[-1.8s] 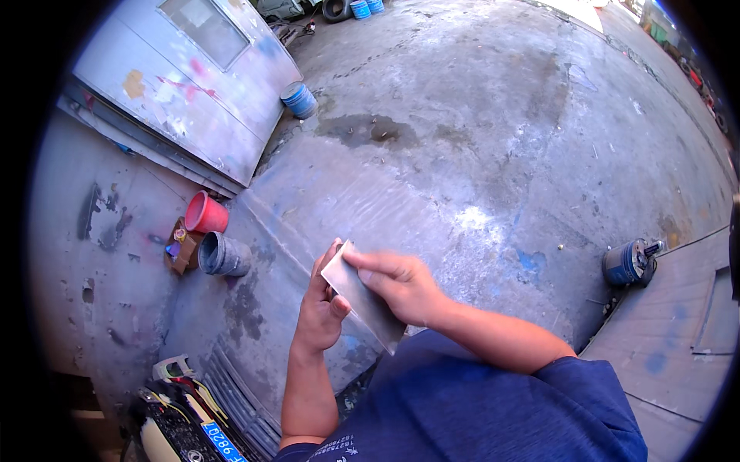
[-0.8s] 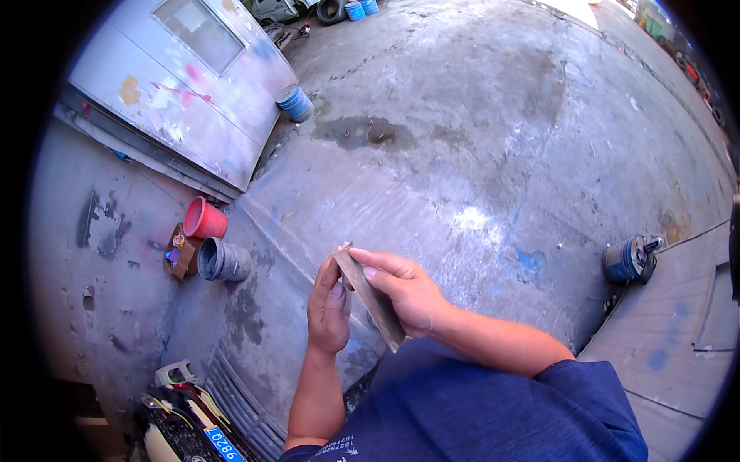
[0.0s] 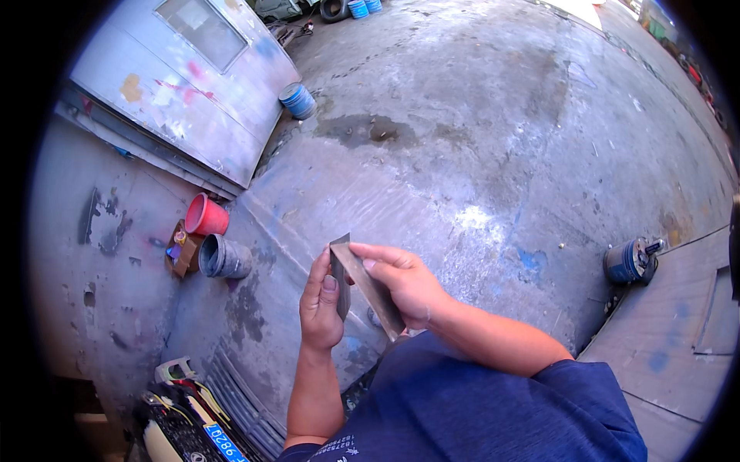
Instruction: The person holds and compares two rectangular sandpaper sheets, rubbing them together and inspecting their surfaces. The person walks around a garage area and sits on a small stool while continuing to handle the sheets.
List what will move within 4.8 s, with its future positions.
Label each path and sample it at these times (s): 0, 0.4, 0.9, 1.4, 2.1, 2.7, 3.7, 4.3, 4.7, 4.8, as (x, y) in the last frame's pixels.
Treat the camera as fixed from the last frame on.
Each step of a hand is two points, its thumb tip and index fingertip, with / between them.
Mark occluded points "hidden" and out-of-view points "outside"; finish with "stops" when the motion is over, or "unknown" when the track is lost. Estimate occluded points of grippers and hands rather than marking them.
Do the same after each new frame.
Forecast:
thin gray rectangular sheet: (368, 291) (367, 297) (373, 285) (362, 300) (377, 243) (360, 282) (347, 294) (403, 236) (373, 258) (375, 260)
thin dark rectangular sheet: (340, 277) (340, 279) (333, 285) (319, 282) (324, 288) (324, 292) (320, 299) (345, 301) (371, 301) (366, 298)
left hand: (329, 280)/(329, 247) (326, 278)/(328, 245) (306, 271)/(318, 240) (312, 288)/(302, 254) (303, 287)/(300, 260) (317, 286)/(328, 268) (331, 289)/(342, 271) (320, 279)/(335, 275) (366, 282)/(370, 273) (363, 279)/(365, 272)
right hand: (367, 264)/(348, 250) (365, 266)/(347, 250) (375, 257)/(361, 243) (363, 278)/(348, 266) (379, 225)/(380, 192) (363, 282)/(374, 261) (353, 293)/(358, 268) (405, 228)/(407, 195) (370, 273)/(378, 268) (372, 271)/(381, 267)

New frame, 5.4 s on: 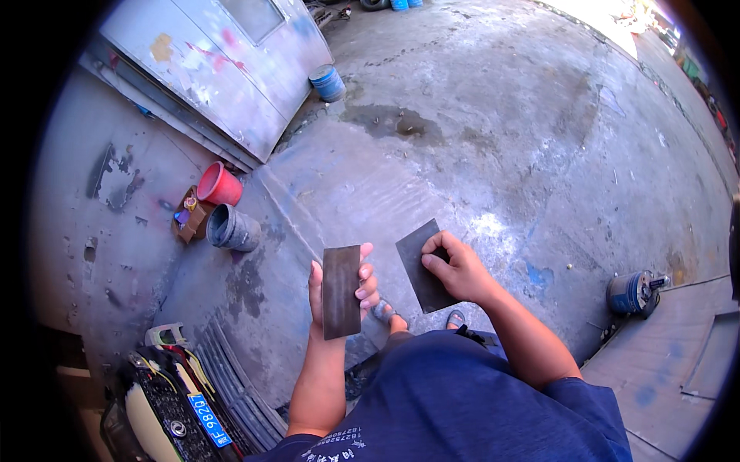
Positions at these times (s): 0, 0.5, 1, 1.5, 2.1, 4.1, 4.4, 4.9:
thin gray rectangular sheet: (427, 267) (396, 325) (391, 323) (412, 246) (391, 328) (387, 331) (411, 236) (388, 310)
thin dark rectangular sheet: (341, 291) (360, 277) (367, 275) (372, 287) (366, 268) (360, 264) (369, 271) (358, 259)
left hand: (313, 258)/(369, 246) (335, 257)/(374, 252) (349, 255)/(383, 251) (353, 255)/(384, 250) (347, 245)/(375, 246) (342, 246)/(364, 246) (355, 251)/(350, 235) (351, 253)/(326, 226)
right hand: (426, 257)/(428, 253) (388, 308)/(372, 301) (385, 294)/(368, 290) (408, 222)/(393, 219) (385, 296)/(368, 294) (378, 296)/(359, 291) (409, 219)/(395, 211) (378, 299)/(394, 296)

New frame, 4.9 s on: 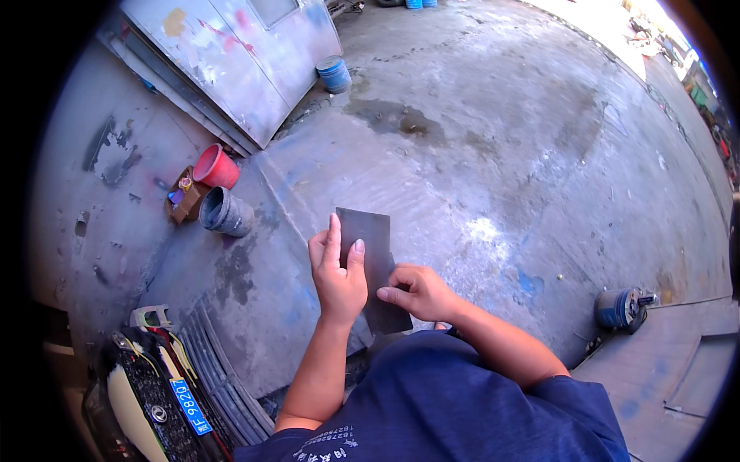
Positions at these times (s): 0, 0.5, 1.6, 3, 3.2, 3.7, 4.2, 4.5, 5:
thin gray rectangular sheet: (390, 306) (426, 223) (407, 252) (414, 291) (417, 295) (432, 290) (441, 275) (445, 267) (442, 259)
thin dark rectangular sheet: (364, 252) (375, 257) (396, 293) (382, 308) (382, 309) (384, 312) (384, 312) (383, 298) (365, 284)
left hand: (357, 246)/(334, 215) (368, 246)/(356, 222) (390, 264)/(392, 267) (399, 270)/(396, 269) (399, 272)/(396, 273) (401, 274)/(397, 277) (397, 267)/(394, 275) (389, 259)/(386, 272) (424, 279)/(417, 279)
right hand: (381, 294)/(396, 291) (430, 215)/(433, 221) (408, 258)/(412, 258) (420, 292)/(422, 284) (420, 295)/(423, 287) (429, 282)/(428, 270) (442, 263)/(443, 255) (448, 251)/(447, 246) (453, 239)/(452, 235)

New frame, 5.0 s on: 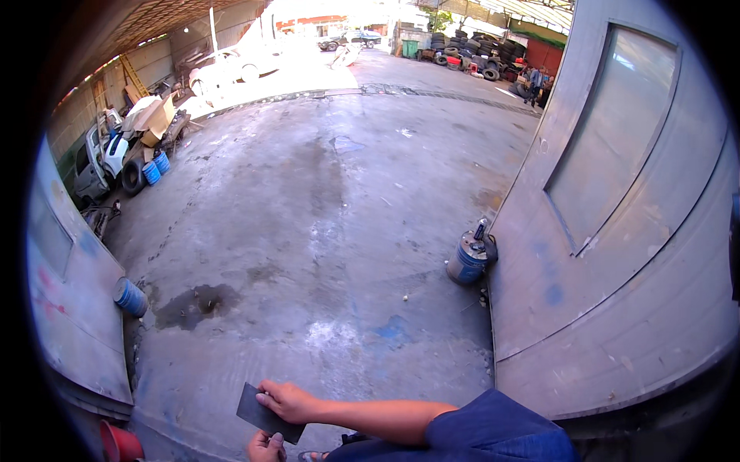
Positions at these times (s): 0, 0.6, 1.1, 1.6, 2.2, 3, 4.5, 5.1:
thin gray rectangular sheet: (269, 413) (251, 434) (240, 429) (278, 397) (267, 375) (280, 378) (295, 353) (304, 378)
thin dark rectangular sheet: outside outside (218, 444) (219, 399) (223, 383) (220, 385) (284, 418) (284, 412)
left hand: (277, 434)/(276, 436) (231, 438)/(235, 446) (193, 420)/(210, 424) (195, 375)/(218, 370) (206, 372)/(232, 362) (211, 381)/(236, 381) (287, 412)/(301, 388) (286, 395)/(291, 393)
right hand: (259, 397)/(261, 392) (237, 424)/(242, 416) (234, 418)/(232, 406) (276, 391)/(273, 364) (264, 365)/(263, 343) (276, 374)/(280, 353) (293, 359)/(304, 363) (301, 388)/(312, 389)

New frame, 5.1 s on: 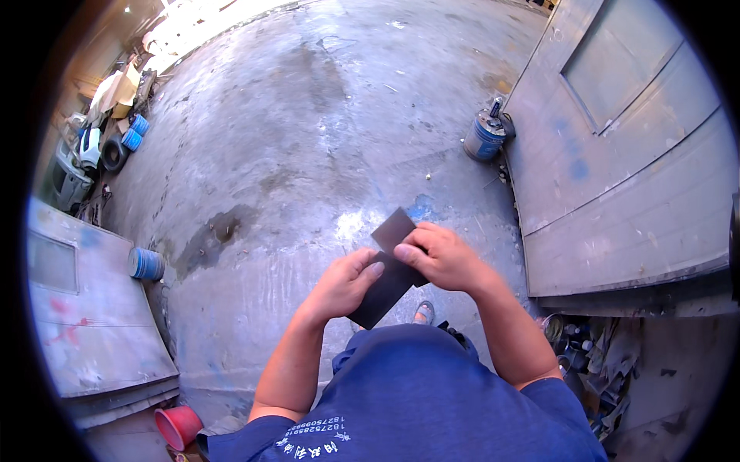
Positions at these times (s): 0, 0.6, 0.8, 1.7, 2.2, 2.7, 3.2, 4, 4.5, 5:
thin gray rectangular sheet: (400, 239) (428, 255) (422, 271) (397, 284) (405, 246) (413, 266) (407, 289) (383, 243) (421, 265) (406, 277)
thin dark rectangular sheet: (379, 290) (348, 260) (353, 255) (354, 246) (353, 257) (357, 257) (376, 270) (386, 290) (333, 286) (355, 297)
left hand: (380, 268)/(382, 265) (323, 237)/(332, 236) (327, 236)/(335, 232) (344, 244)/(352, 227) (338, 245)/(341, 228) (348, 246)/(346, 230) (373, 259)/(375, 244) (379, 268)/(378, 274) (320, 239)/(328, 270) (364, 255)/(362, 246)
right hand: (402, 250)/(409, 252) (434, 252)/(435, 247) (426, 268)/(420, 248) (401, 272)/(384, 257) (417, 254)/(414, 228) (423, 262)/(420, 221) (390, 283)/(406, 282) (386, 262)/(392, 258) (419, 259)/(424, 263) (405, 277)/(403, 230)

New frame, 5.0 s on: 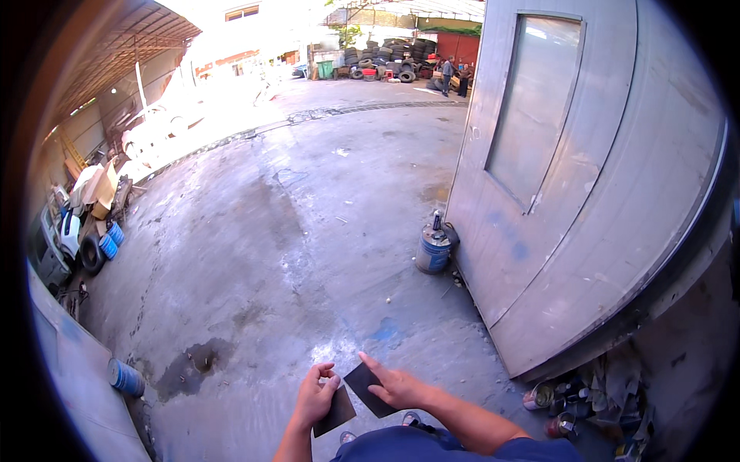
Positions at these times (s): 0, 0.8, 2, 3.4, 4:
thin gray rectangular sheet: (372, 389) (371, 384) (348, 410) (350, 415) (349, 396)
thin dark rectangular sheet: (334, 410) (339, 414) (315, 378) (329, 373) (331, 363)
left hand: (336, 377)/(333, 371) (347, 383)/(346, 385) (298, 366)/(310, 347) (334, 406)/(326, 350) (337, 398)/(333, 347)
right hand: (372, 389)/(363, 354) (372, 379)/(371, 373) (347, 397)/(351, 403) (348, 399)/(326, 386) (350, 388)/(330, 373)

